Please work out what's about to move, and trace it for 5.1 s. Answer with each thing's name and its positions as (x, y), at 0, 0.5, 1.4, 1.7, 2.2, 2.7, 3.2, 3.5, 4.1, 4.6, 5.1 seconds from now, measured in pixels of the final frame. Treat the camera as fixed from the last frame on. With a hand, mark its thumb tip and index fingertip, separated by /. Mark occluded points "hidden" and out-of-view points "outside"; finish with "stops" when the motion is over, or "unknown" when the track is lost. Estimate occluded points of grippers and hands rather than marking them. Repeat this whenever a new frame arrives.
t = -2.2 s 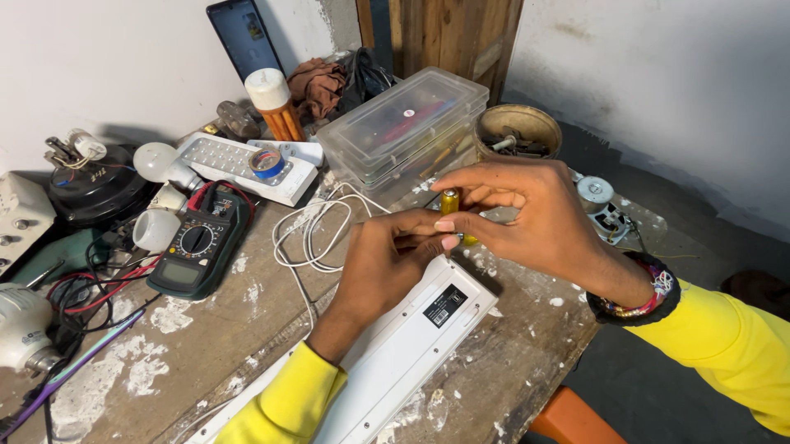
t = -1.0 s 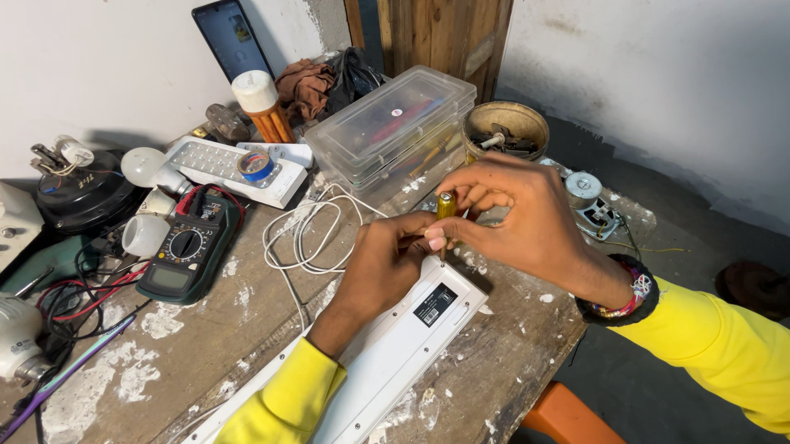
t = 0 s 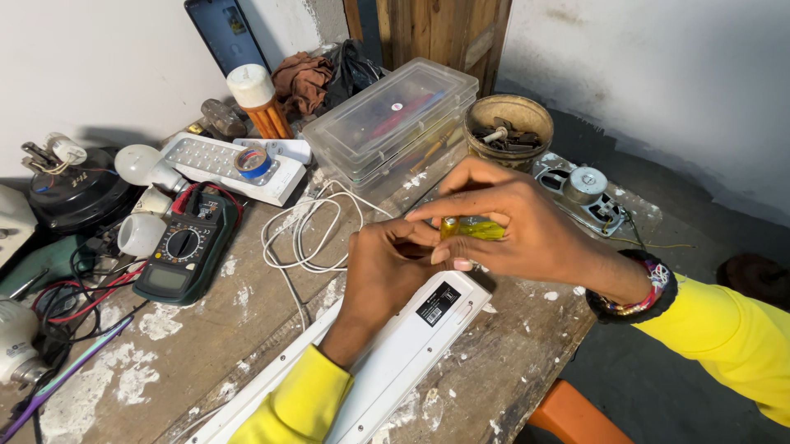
small yellow-handled screwdriver with metal cap: (448, 232) (444, 221) (449, 224) (451, 224) (451, 222) (448, 226) (449, 225) (455, 224) (477, 253) stops
left hand: (460, 260)/(450, 246) (451, 240)/(459, 221) (452, 243)/(457, 223) (468, 256)/(443, 234) (456, 252)/(443, 233) (455, 249)/(461, 226) (464, 255)/(457, 221) (458, 247)/(464, 221) (476, 279)/(482, 250) (475, 277)/(484, 249) (473, 284)/(477, 260)
right hand: (438, 257)/(412, 213) (453, 220)/(429, 192) (453, 225)/(440, 204) (447, 236)/(434, 217) (449, 239)/(436, 213) (455, 225)/(429, 201) (457, 219)/(432, 187) (465, 220)/(441, 192) (487, 253)/(465, 224) (486, 256)/(464, 227) (481, 266)/(468, 240)

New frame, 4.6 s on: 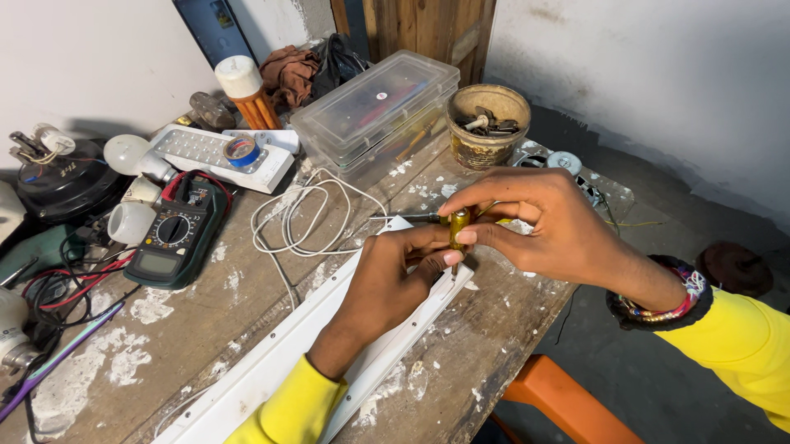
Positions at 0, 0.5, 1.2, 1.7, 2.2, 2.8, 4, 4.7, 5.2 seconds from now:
small yellow-handled screwdriver with metal cap: (458, 234) (460, 234) (464, 239) (461, 246) (468, 251) (466, 252) (462, 246) (465, 242) (457, 242)
left hand: (458, 257)/(466, 231) (456, 265)/(460, 242) (459, 266)/(469, 240) (456, 277)/(469, 248) (467, 282)/(463, 254) (474, 285)/(459, 259) (467, 268)/(456, 245) (466, 268)/(452, 248) (466, 264)/(472, 237)
right hand: (467, 235)/(445, 207) (462, 245)/(450, 220) (465, 251)/(442, 228) (475, 238)/(441, 223) (469, 256)/(444, 227) (473, 261)/(440, 229) (463, 267)/(442, 229) (465, 263)/(442, 220) (468, 245)/(439, 213)

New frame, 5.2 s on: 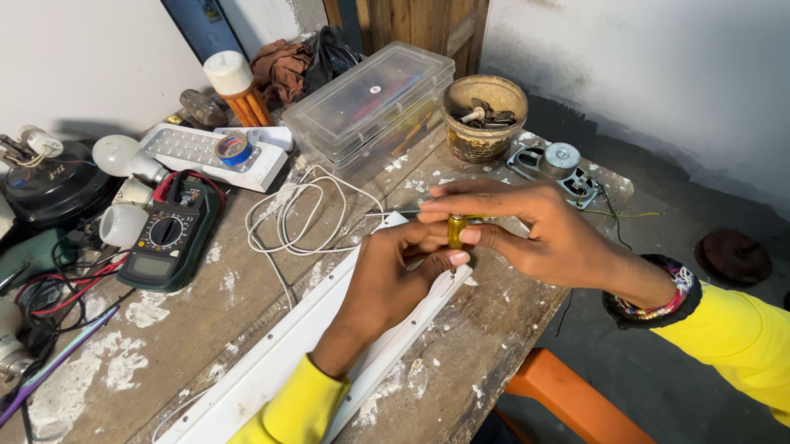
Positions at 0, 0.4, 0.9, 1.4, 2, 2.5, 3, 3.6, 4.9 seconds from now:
small yellow-handled screwdriver with metal cap: (456, 237) (458, 231) (458, 232) (427, 255) (420, 269) (422, 270) (419, 301) (418, 287) (428, 273)
left hand: (465, 259)/(471, 232) (474, 262)/(464, 220) (468, 263)/(460, 230) (433, 288)/(431, 268) (428, 298)/(423, 274) (424, 296)/(424, 272) (428, 321)/(421, 299) (432, 319)/(423, 281) (435, 304)/(431, 273)
right hand: (466, 240)/(436, 209) (467, 235)/(441, 193) (455, 244)/(435, 207) (423, 272)/(400, 233) (417, 286)/(394, 250) (421, 284)/(402, 253) (428, 300)/(391, 300) (427, 286)/(393, 275) (430, 284)/(406, 256)

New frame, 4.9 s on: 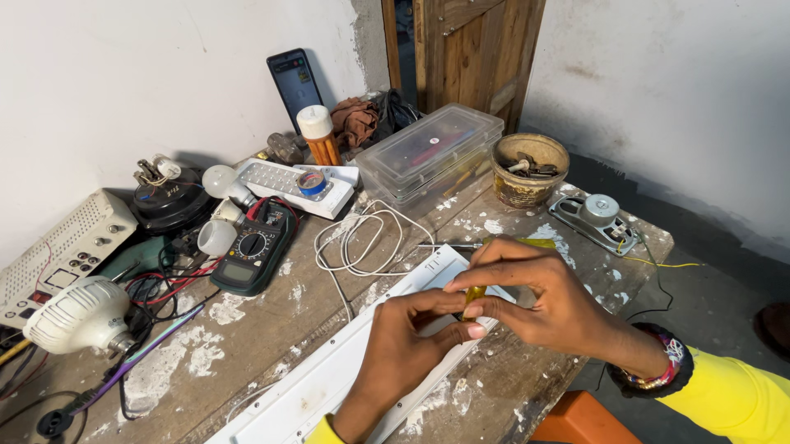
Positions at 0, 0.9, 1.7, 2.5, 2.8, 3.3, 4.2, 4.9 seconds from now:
small yellow-handled screwdriver with metal cap: (473, 302) (467, 309) (470, 318) (468, 308) (431, 337) (395, 373) (401, 365) (407, 367)
left hand: (477, 332)/(475, 303) (469, 333)/(476, 311) (473, 341)/(471, 317) (471, 335)/(474, 305) (434, 365)/(435, 339) (398, 395)/(404, 366) (395, 389)/(410, 369) (401, 389)/(415, 372)
right hand: (475, 312)/(455, 283) (479, 311)/(441, 287) (471, 338)/(446, 309) (474, 314)/(452, 289) (431, 344)/(407, 324) (392, 387)/(362, 368) (396, 395)/(369, 362) (398, 397)/(377, 362)

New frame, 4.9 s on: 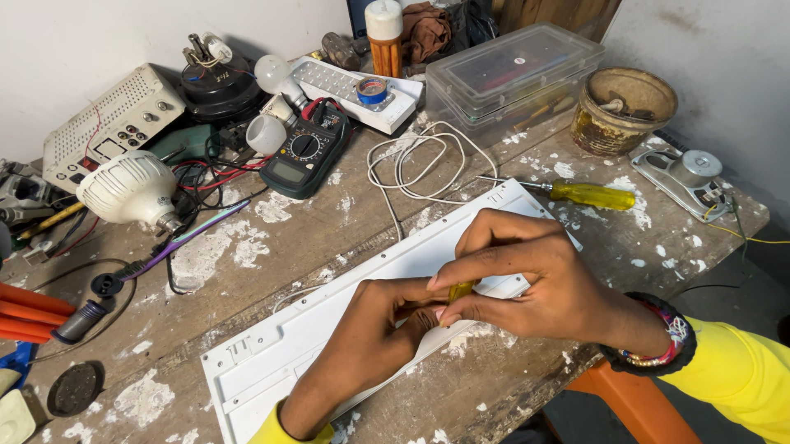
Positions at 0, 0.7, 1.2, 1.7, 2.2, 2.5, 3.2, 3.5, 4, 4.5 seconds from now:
small yellow-handled screwdriver with metal cap: (458, 294) (455, 300) (452, 311) (447, 306) (443, 304) (444, 299) (457, 311) (455, 305) (448, 282) (414, 294)
left hand: (443, 315)/(460, 301) (455, 318)/(464, 296) (461, 329)/(467, 309) (467, 336)/(433, 306) (449, 328)/(440, 303) (469, 334)/(454, 294) (464, 340)/(460, 304) (461, 328)/(454, 300) (479, 335)/(433, 292) (412, 322)/(416, 298)
right hand: (450, 320)/(438, 281) (466, 306)/(431, 284) (459, 312)/(432, 301) (449, 322)/(431, 300) (463, 332)/(431, 310) (456, 306)/(451, 298) (462, 322)/(443, 304) (469, 337)/(442, 301) (443, 305)/(471, 270) (408, 319)/(428, 266)

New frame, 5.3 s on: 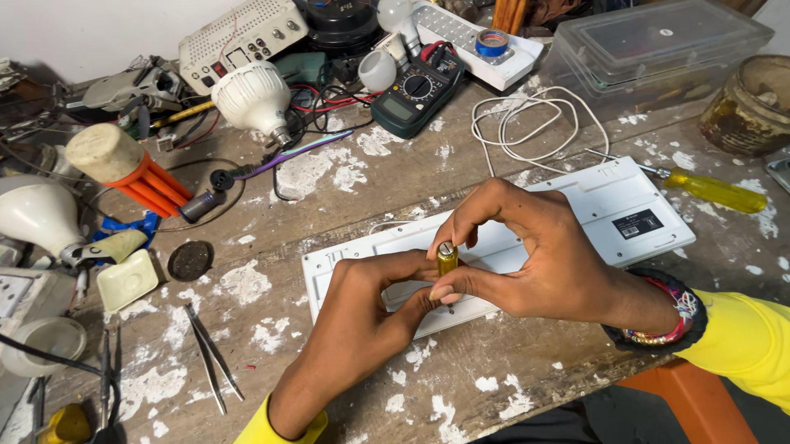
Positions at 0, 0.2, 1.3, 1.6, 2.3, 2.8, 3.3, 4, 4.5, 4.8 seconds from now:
small yellow-handled screwdriver with metal cap: (448, 266) (454, 266) (461, 298) (454, 293) (454, 284) (452, 289) (456, 283) (450, 287) stops
left hand: (441, 292)/(450, 271) (441, 292)/(455, 271) (460, 326)/(437, 294) (459, 311)/(468, 290) (454, 308)/(458, 283) (462, 316)/(466, 291) (464, 317)/(457, 285) (460, 308)/(458, 294) (448, 310)/(446, 284) (450, 309)/(441, 291)
right hand: (440, 293)/(461, 241) (447, 293)/(470, 241) (461, 334)/(448, 292) (467, 295)/(433, 280) (462, 288)/(436, 267) (458, 298)/(424, 274) (461, 292)/(428, 252) (461, 300)/(423, 269) (458, 297)/(420, 262) (446, 308)/(414, 272)

